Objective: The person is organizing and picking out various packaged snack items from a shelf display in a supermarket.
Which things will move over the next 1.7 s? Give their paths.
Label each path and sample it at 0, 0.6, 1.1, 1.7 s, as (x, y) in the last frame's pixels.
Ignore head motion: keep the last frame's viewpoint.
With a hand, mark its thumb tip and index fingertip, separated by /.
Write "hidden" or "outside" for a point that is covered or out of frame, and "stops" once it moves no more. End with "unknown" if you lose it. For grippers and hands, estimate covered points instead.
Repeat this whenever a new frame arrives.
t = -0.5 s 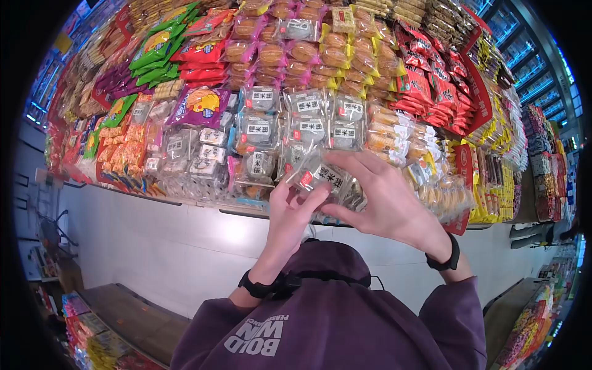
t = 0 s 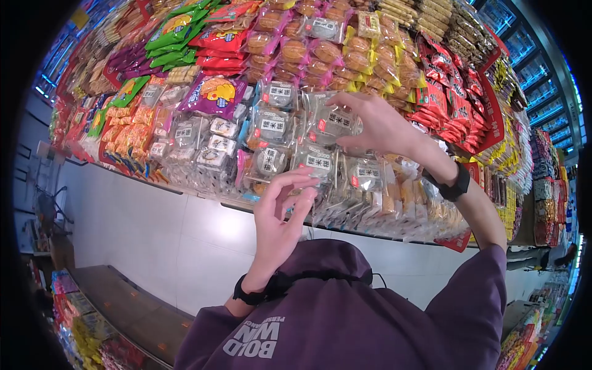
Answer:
clear packet of grey rice cake with white label: (334, 121) (235, 103) (150, 107) (150, 107)
clear packet of grey rice cake with white label: (185, 133) (185, 133) (182, 133) (157, 142)
left hand: (310, 193)/(307, 178) (216, 175)/(216, 169) (162, 171)/(164, 167) (149, 145)/(158, 132)
right hand: (344, 140)/(334, 103) (284, 126)/(285, 102) (183, 144)/(178, 120) (143, 154)/(148, 124)

